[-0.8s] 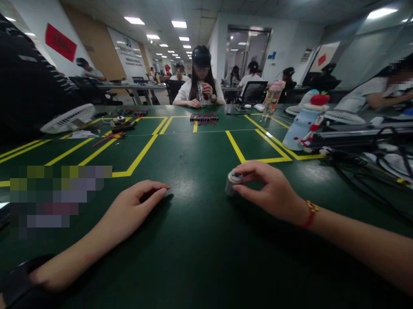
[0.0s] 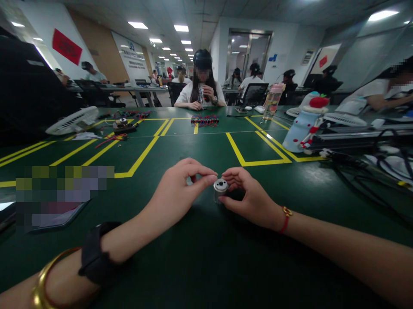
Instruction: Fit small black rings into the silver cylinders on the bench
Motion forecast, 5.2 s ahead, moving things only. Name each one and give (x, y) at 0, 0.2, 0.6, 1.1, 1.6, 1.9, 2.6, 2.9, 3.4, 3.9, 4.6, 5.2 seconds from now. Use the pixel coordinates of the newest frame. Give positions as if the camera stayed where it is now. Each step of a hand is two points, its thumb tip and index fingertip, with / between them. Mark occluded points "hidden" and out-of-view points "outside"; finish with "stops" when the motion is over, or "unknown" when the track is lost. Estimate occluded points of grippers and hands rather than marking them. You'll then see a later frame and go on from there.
silver cylinder: (220, 191) (221, 192) (241, 177) (316, 167) (313, 167) (313, 167) (313, 167) (313, 167) (315, 166) (221, 196) (222, 194) (257, 175)
small black ring: (216, 178) (213, 198) (211, 202) (211, 202) (233, 184) hidden hidden hidden hidden hidden (214, 185) (213, 204)
left hand: (216, 179)/(217, 180) (212, 197)/(213, 198) (190, 191)/(190, 185) (164, 187)/(164, 185) (163, 188)/(164, 187) (165, 189)/(165, 187) (166, 189)/(165, 188) (165, 189)/(165, 188) (164, 191)/(164, 189) (165, 192)/(165, 190) (213, 187)/(215, 189) (184, 192)/(184, 190)
right hand: (222, 200)/(222, 177) (223, 201)/(222, 178) (244, 184)/(242, 163) (300, 171)/(311, 151) (237, 186)/(236, 183) (314, 158)/(318, 156) (319, 158)/(321, 158) (320, 155)/(325, 159) (309, 171)/(321, 161) (227, 208)/(224, 188) (222, 207)/(219, 180) (256, 184)/(257, 165)

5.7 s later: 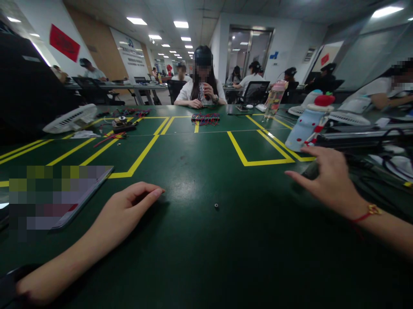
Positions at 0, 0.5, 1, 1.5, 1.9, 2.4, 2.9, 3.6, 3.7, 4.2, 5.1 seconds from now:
silver cylinder: (290, 171) (315, 167) (315, 167) (315, 167) (315, 167) (315, 167) (294, 164) (225, 196) (225, 195) (225, 195) (317, 168)
small black ring: (216, 207) hidden hidden hidden hidden hidden hidden (226, 189) (228, 188) (219, 204) (217, 204)
left hand: (163, 189)/(165, 194) (165, 196)/(165, 199) (165, 198)/(166, 200) (166, 198)/(166, 201) (165, 199)/(165, 200) (166, 198)/(167, 202) (167, 198)/(169, 202) (214, 192)/(217, 187) (226, 188)/(230, 186) (219, 206)/(219, 204) (167, 193)/(169, 196)
right hand: (287, 176)/(294, 155) (269, 167)/(265, 164) (320, 158)/(322, 156) (323, 160)/(325, 158) (322, 160)/(326, 159) (322, 160)/(325, 158) (293, 171)/(302, 158) (225, 212)/(225, 182) (225, 210)/(224, 183) (227, 208)/(223, 184) (294, 172)/(302, 151)

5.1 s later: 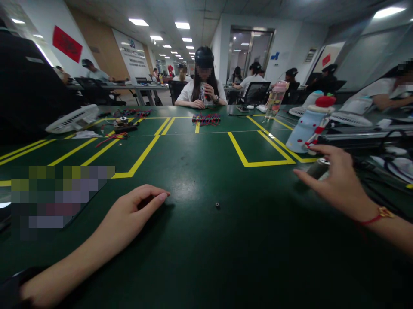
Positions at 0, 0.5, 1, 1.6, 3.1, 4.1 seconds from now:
silver cylinder: (318, 169) (317, 168) (317, 168) (317, 168) (226, 201) (226, 199)
left hand: (168, 194)/(169, 197) (166, 197)/(166, 199) (167, 197)/(168, 200) (168, 198)/(168, 202) (167, 201)/(168, 204) (213, 201)/(215, 201)
right hand: (295, 174)/(302, 153) (259, 176)/(256, 173) (325, 160)/(329, 159) (324, 161)/(328, 160) (234, 206)/(229, 189) (227, 213)/(225, 192)

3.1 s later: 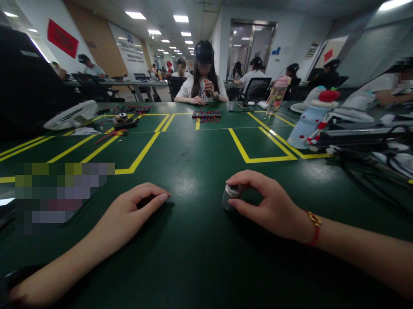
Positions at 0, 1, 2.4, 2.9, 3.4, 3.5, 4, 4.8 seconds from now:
silver cylinder: (230, 197) (229, 195) (321, 162) stops
left hand: (170, 196)/(171, 199) (216, 196)/(218, 197) (173, 190)/(173, 196) (173, 189)/(173, 195) (173, 190)/(173, 195) stops
right hand: (238, 202)/(232, 185) (230, 208)/(228, 188) (221, 204)/(219, 199) (333, 152)/(338, 152) (329, 153)/(334, 154) stops

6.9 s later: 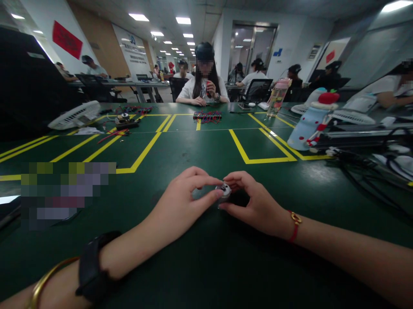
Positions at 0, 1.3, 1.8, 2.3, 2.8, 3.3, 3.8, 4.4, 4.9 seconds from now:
silver cylinder: (223, 194) (310, 163) (308, 164) (308, 164) (308, 164) (308, 164) (308, 164) (237, 189) (223, 194)
small black ring: (223, 187) (215, 203) (227, 188) hidden hidden hidden hidden hidden (223, 188)
left hand: (220, 188)/(223, 184) (162, 183)/(162, 188) (160, 185)/(161, 190) (163, 186)/(163, 191) (162, 187)/(162, 192) (164, 187)/(164, 193) (163, 188)/(164, 194) (163, 188)/(163, 194) (212, 189)/(216, 184)
right hand: (224, 209)/(224, 181) (300, 166)/(313, 147) (233, 189)/(231, 187) (313, 156)/(314, 156) (314, 156)/(316, 155) (315, 157)/(315, 156) (315, 157)/(315, 156) (246, 193)/(243, 176) (225, 209)/(223, 184)

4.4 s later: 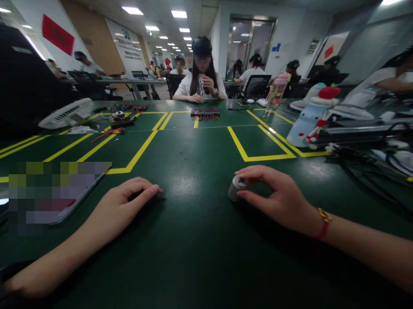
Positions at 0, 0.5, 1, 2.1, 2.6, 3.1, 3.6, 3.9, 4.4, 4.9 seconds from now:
silver cylinder: (237, 188) (222, 193) (226, 193) (311, 162) (311, 162) (311, 162) (311, 162) (311, 162) (301, 158) (224, 193)
small black ring: hidden (222, 187) (218, 200) (215, 199) hidden hidden hidden hidden hidden hidden
left hand: (160, 189)/(160, 195) (210, 189)/(215, 183) (216, 198)/(216, 200) (160, 184)/(160, 188) (162, 185)/(160, 189) (162, 185)/(161, 189) (161, 186)/(161, 191) (161, 187)/(161, 191) (163, 186)/(162, 191) (165, 187)/(165, 191)
right hand: (246, 192)/(243, 175) (224, 209)/(222, 183) (228, 205)/(224, 184) (222, 205)/(218, 193) unknown

